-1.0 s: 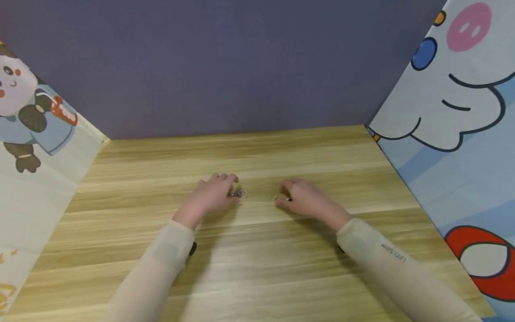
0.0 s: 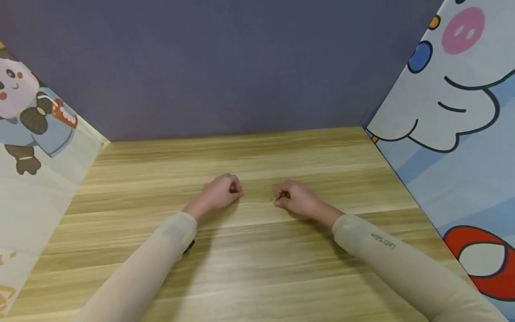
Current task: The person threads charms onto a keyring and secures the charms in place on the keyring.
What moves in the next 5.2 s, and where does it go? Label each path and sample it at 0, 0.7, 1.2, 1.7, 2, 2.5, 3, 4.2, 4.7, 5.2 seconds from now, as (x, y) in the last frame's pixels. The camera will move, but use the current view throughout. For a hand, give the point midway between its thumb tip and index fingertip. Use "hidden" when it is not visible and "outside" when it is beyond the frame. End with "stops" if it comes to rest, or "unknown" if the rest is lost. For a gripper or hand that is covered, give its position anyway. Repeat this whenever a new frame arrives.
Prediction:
small silver key with keyring: (239, 194) (240, 194) (240, 198) (246, 193) (248, 197) (247, 196) (250, 194) (253, 199) (257, 194) (255, 188)
white and blue astronaut charm: (286, 198) hidden hidden hidden (293, 206) (290, 203) (268, 198) (263, 204) (266, 199) (263, 195)
left hand: (243, 195) (241, 195) (241, 189) (246, 194) (246, 195) (246, 195) (249, 191) (251, 198) (258, 187) (258, 181)
right hand: (278, 203) (277, 204) (276, 204) (278, 203) (278, 200) (277, 194) (265, 192) (259, 201) (260, 191) (257, 187)

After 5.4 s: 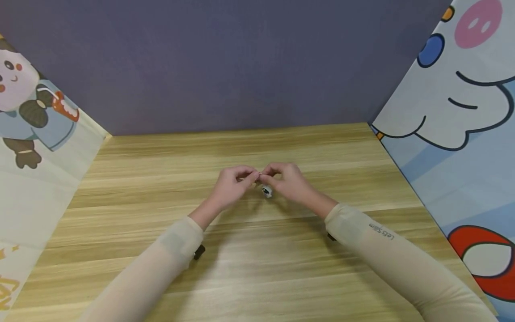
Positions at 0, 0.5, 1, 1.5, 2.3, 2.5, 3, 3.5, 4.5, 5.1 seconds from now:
small silver key with keyring: (257, 183) (260, 182) (260, 181) (257, 178) (258, 177) (258, 177) (258, 180) (257, 181) (258, 172) (259, 173)
white and blue astronaut charm: (266, 191) (267, 189) (267, 189) (266, 187) (268, 186) (271, 184) (269, 187) (268, 188) (265, 184) (273, 182)
left hand: (261, 175) (260, 180) (258, 179) (256, 175) (256, 170) (257, 173) (260, 176) (259, 176) (257, 165) (262, 164)
right hand: (261, 180) (260, 178) (262, 175) (263, 172) (263, 168) (263, 170) (262, 173) (262, 172) (263, 165) (269, 163)

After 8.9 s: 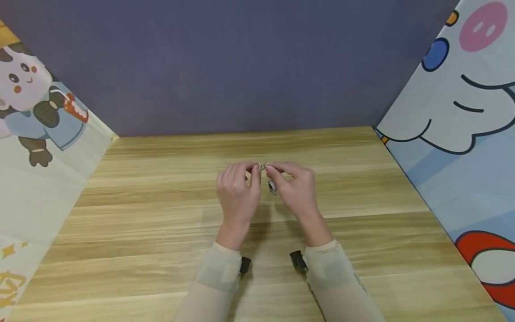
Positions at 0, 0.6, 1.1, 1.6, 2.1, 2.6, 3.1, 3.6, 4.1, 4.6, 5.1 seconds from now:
small silver key with keyring: (261, 174) (259, 174) (259, 173) (260, 170) (258, 175) (250, 180) (244, 175) (240, 180) (246, 178) (244, 175) (244, 181)
white and blue astronaut charm: (272, 187) (271, 187) (271, 188) (273, 183) (285, 184) (286, 180) (277, 175) (284, 173) (282, 167) (278, 170) (273, 175)
left hand: (257, 166) (256, 166) (257, 165) (259, 166) (260, 177) (257, 185) (248, 177) (249, 182) (250, 181) (248, 178) (249, 183)
right hand: (269, 167) (267, 168) (267, 169) (266, 169) (275, 183) (276, 185) (272, 175) (281, 175) (280, 171) (277, 172) (272, 175)

